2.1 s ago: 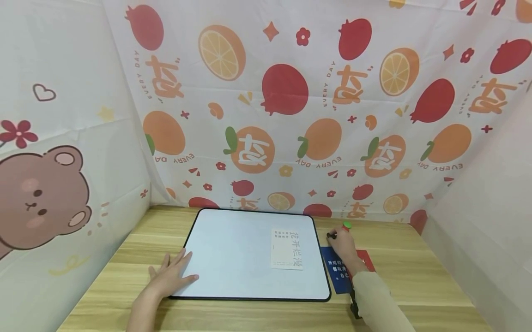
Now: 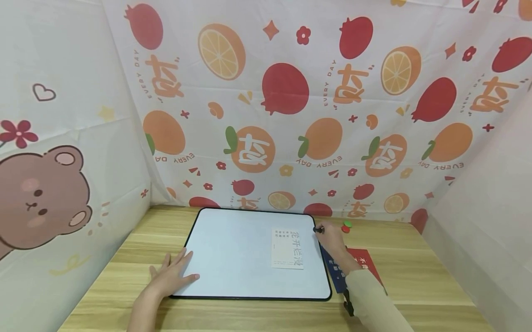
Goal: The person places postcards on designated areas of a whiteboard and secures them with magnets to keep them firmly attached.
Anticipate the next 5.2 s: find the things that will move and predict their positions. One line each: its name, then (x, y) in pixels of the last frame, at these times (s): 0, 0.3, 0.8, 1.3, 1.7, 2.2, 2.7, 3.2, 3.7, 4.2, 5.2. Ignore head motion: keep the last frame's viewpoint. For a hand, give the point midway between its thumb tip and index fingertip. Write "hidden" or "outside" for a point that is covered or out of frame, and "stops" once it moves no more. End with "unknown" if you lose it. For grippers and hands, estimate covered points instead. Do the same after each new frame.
black round magnet: (319, 230) (316, 229) (313, 229) (310, 230) (307, 231) (302, 230) (299, 232) (297, 234) stops
right hand: (303, 232) (300, 232) (297, 232) (294, 232) (292, 233) (286, 233) (283, 234) (281, 236) (281, 238) (282, 237) (292, 241)

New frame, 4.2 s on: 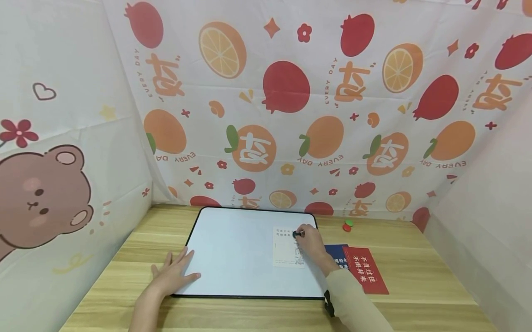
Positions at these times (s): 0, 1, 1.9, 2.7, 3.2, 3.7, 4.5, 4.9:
right hand: (283, 236) (293, 240) (297, 244) (309, 246) (316, 247) (322, 248) (340, 254) (349, 262)

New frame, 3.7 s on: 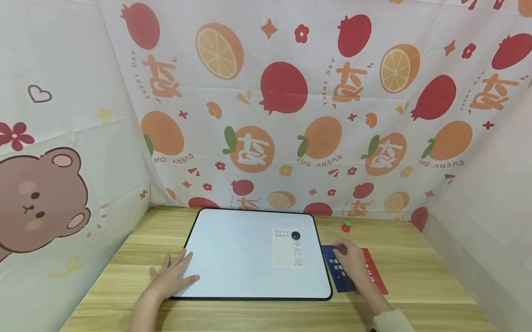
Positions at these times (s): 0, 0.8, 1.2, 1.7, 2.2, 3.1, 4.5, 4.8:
red postcard with white text: (373, 272) (373, 272) (373, 272) (361, 269) (362, 270) (367, 271) (357, 264) (354, 261)
right hand: (321, 249) (339, 255) (348, 263) (353, 271) (356, 273) (368, 267) (359, 259) (356, 258)

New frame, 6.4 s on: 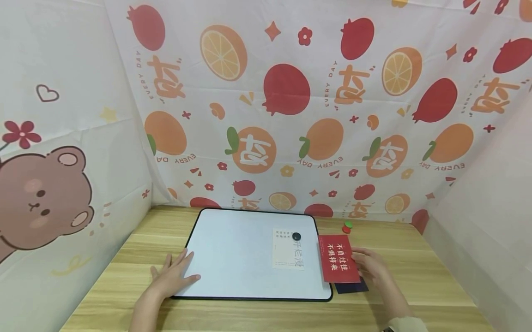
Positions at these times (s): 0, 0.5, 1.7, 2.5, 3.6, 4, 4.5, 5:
red postcard with white text: (338, 258) (333, 256) (317, 252) (309, 252) (296, 249) (293, 249) (289, 247) (285, 246)
right hand: (339, 254) (333, 251) (318, 249) (310, 248) (298, 245) (295, 245) (292, 243) (289, 243)

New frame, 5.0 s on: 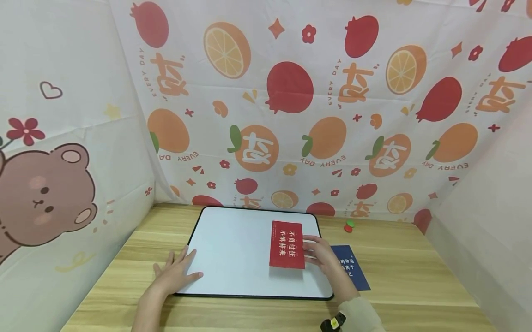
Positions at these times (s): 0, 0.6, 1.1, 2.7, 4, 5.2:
red postcard with white text: (287, 244) (279, 247) (273, 247) (265, 245) (254, 246) (255, 244)
right hand: (291, 242) (283, 243) (276, 243) (267, 241) (256, 241) (256, 241)

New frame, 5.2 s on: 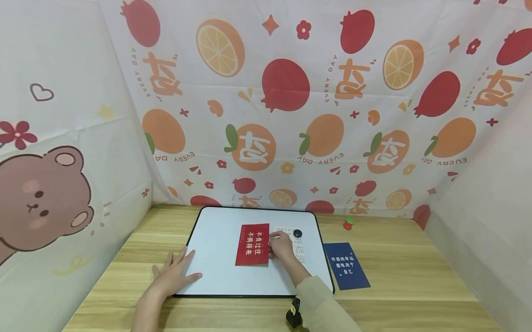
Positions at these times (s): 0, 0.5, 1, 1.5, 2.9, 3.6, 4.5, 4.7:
right hand: (255, 240) (255, 241) (255, 243) (256, 242) (314, 220) (329, 228) (335, 234) (335, 233)

